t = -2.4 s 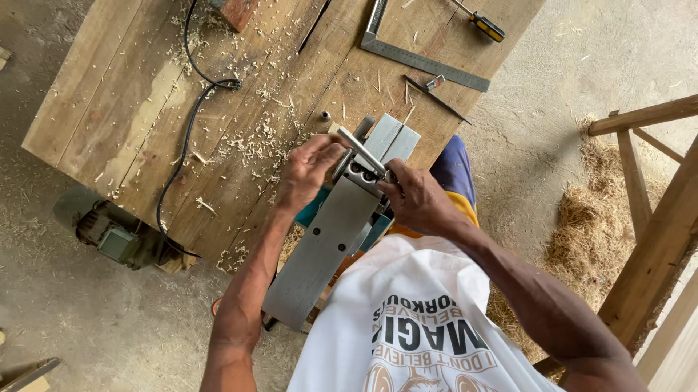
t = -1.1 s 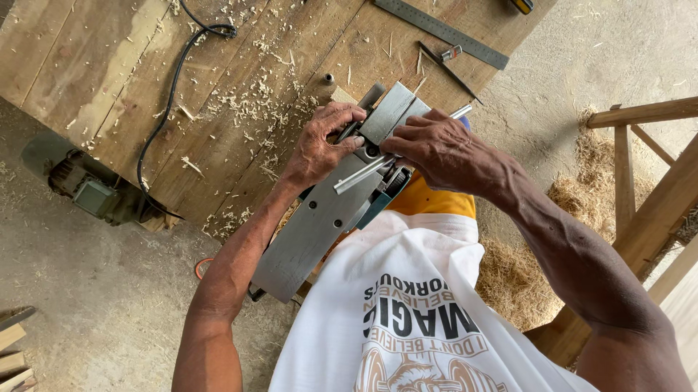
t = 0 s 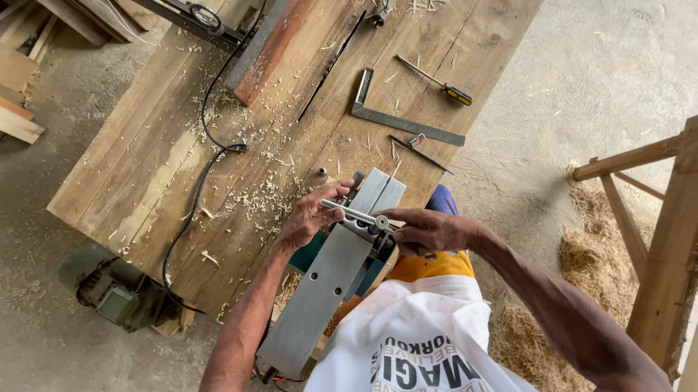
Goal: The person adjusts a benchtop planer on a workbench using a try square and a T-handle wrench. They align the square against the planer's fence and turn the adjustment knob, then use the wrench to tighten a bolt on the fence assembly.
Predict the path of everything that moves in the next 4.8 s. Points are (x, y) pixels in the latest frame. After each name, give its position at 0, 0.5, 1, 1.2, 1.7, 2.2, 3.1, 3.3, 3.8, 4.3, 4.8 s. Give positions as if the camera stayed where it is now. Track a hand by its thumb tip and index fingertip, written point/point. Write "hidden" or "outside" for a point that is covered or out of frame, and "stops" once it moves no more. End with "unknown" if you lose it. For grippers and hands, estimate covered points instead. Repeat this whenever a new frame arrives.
left hand: (345, 212)/(351, 189) (358, 192)/(357, 187) (331, 206)/(337, 205) (321, 240)/(320, 219) (345, 216)/(343, 202) (335, 241)/(340, 228) (335, 216)/(338, 210) (334, 219)/(341, 212) (334, 211)/(344, 209) (336, 208)/(336, 199) (339, 223)/(339, 206)
right hand: (397, 238)/(375, 219) (387, 240)/(372, 222) (385, 233)/(382, 222) (385, 228)/(377, 219) (382, 228)/(369, 217) (381, 231)/(371, 218) (397, 226)/(407, 232) (410, 228)/(417, 237) (407, 229)/(417, 235) (406, 234)/(421, 241) (381, 226)/(373, 213)

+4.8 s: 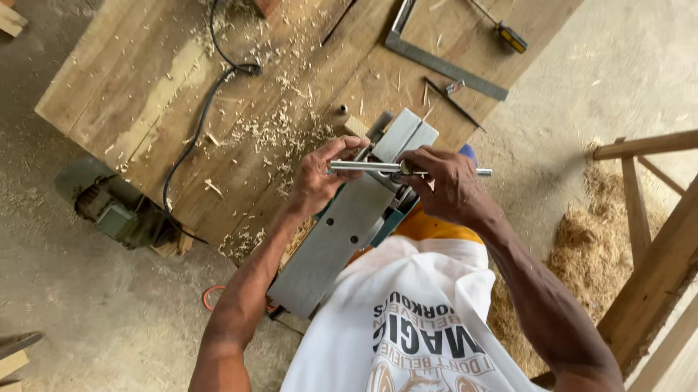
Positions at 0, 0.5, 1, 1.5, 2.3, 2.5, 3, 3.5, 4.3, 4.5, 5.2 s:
chrome T-handle socket wrench: (407, 169) (383, 149) (381, 151) (380, 151) (382, 152) (383, 149) (382, 151) (383, 153) (382, 151) (385, 144) (499, 172)
left hand: (362, 169)/(363, 150) (369, 158)/(365, 146) (352, 182)/(356, 155) (341, 165)/(335, 154) (345, 164)/(347, 163) (343, 161)/(338, 159) (357, 165)/(355, 160) (362, 159)/(363, 151) (359, 158)/(356, 155) (358, 122)/(361, 128) (369, 174)/(363, 131)
right hand: (408, 178)/(402, 163) (380, 159)/(377, 143) (377, 164)/(369, 146) (374, 163)/(375, 142) (387, 156)/(408, 153) (392, 158)/(402, 150) (388, 157)/(394, 147) (429, 144)/(449, 147) (425, 147)/(448, 151) (416, 161)/(428, 172) (486, 176)/(486, 162)

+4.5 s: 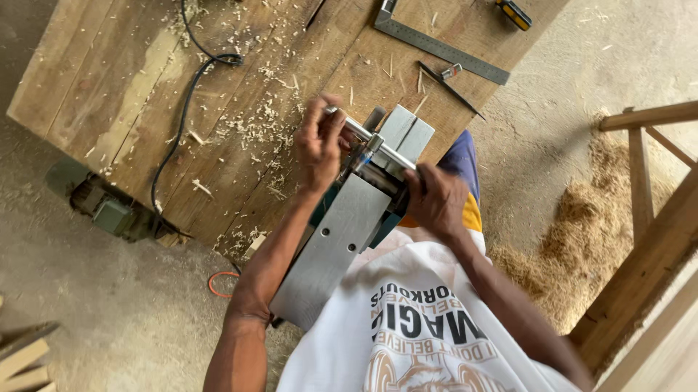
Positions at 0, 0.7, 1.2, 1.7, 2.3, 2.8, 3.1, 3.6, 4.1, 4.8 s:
chrome T-handle socket wrench: (374, 144) (495, 174) (423, 172) (393, 166) (368, 153) (370, 151) (369, 153) (370, 153) (372, 153) (369, 140)
left hand: (344, 123)/(348, 129) (359, 175)/(351, 130) (370, 164)/(362, 134) (364, 167)/(356, 125) (360, 156)/(359, 130) (346, 134)/(358, 126) (342, 133)/(344, 115) (341, 118)/(353, 102) (343, 120)/(357, 117) (354, 147)/(371, 133)
right hand: (408, 161)/(421, 171) (481, 178)/(481, 161) (417, 180)/(422, 167) (384, 176)/(384, 162) (362, 161)/(366, 150) (366, 164)/(367, 147) (400, 194)/(379, 172) (411, 195)/(384, 188) (404, 198)/(390, 186) (365, 165)/(370, 140)

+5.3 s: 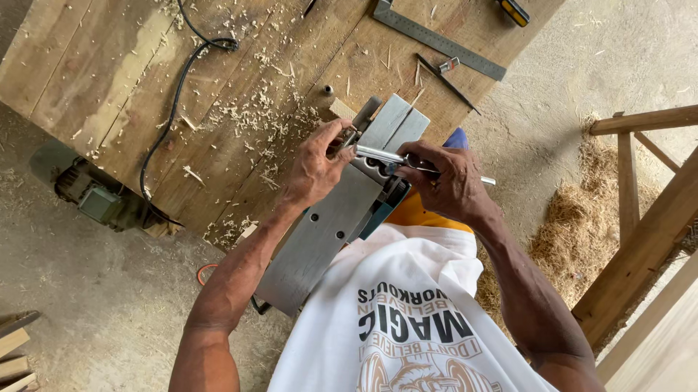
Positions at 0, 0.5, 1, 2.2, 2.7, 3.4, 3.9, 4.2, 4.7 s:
chrome T-handle socket wrench: (410, 162) (402, 163) (399, 165) (392, 166) (393, 166) (392, 165) (391, 160) (391, 161) (380, 147)
left hand: (355, 148)/(352, 122) (358, 150)/(358, 127) (354, 156)/(354, 117) (359, 157)/(361, 121) (361, 154)/(362, 124) (358, 153)/(359, 127) (359, 146)/(362, 122) (363, 154)/(370, 125) (353, 153)/(364, 124)
right hand: (399, 171)/(401, 158) (390, 179)/(388, 159) (384, 175)/(388, 160) (439, 190)/(414, 179) (434, 189)/(417, 180) (433, 188)/(416, 180) (436, 184)/(419, 172) (402, 183)/(395, 151) (363, 153)/(364, 141)

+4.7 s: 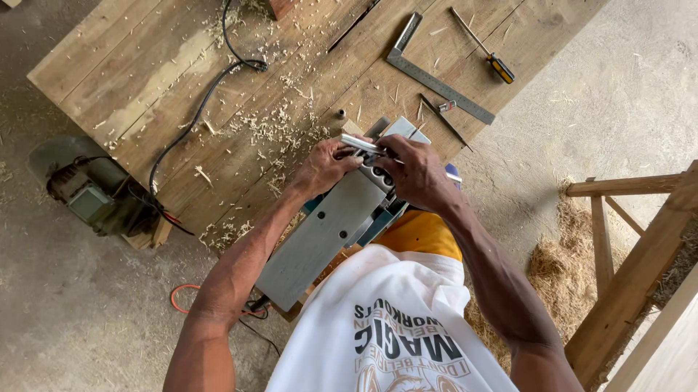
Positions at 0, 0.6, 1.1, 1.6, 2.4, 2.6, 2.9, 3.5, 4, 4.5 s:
chrome T-handle socket wrench: (390, 155) (384, 147) (384, 150) (390, 145) (383, 150) (383, 151) (383, 151) (381, 149) (387, 150) (393, 134)
left hand: (364, 160)/(376, 138) (370, 156)/(377, 143) (361, 159)/(371, 138) (361, 148)/(367, 141) (357, 149)/(354, 147) (358, 152)/(352, 147) (358, 152)/(351, 144) (355, 148)/(351, 140) (364, 145)/(352, 137) (372, 160)/(362, 127)
right hand: (375, 159)/(376, 149) (369, 160)/(364, 151) (372, 161)/(369, 138) (381, 157)/(389, 144) (371, 162)/(390, 152) (371, 164)/(390, 154) (371, 164)/(389, 153) (365, 160)/(381, 147) (373, 161)/(387, 149) (391, 144)/(389, 130)

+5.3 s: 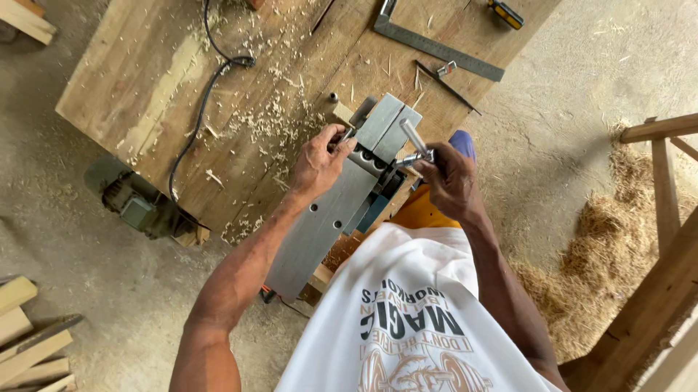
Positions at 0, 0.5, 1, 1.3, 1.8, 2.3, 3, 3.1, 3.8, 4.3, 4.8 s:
chrome T-handle socket wrench: (423, 155) (454, 137) (380, 145) (369, 140) (365, 138) (367, 132) (360, 132) stops
left hand: (357, 138)/(350, 131) (352, 143)/(352, 132) (352, 140)/(351, 134) (350, 142)/(353, 138) (353, 161)/(354, 132) (332, 139)/(339, 130) (328, 136)/(334, 135) (328, 137)/(334, 135) (331, 139)/(333, 138) (331, 142)/(333, 139) (329, 136)/(348, 130)
right hand: (416, 161)/(418, 159) (443, 132)/(441, 136) (370, 151)/(375, 137) (359, 150)/(358, 136) (356, 147)/(359, 135) (357, 147)/(362, 129) (390, 136)/(401, 133) (391, 135)/(402, 132) (401, 170)/(405, 132) (401, 189)/(399, 123) (390, 147)/(404, 133)

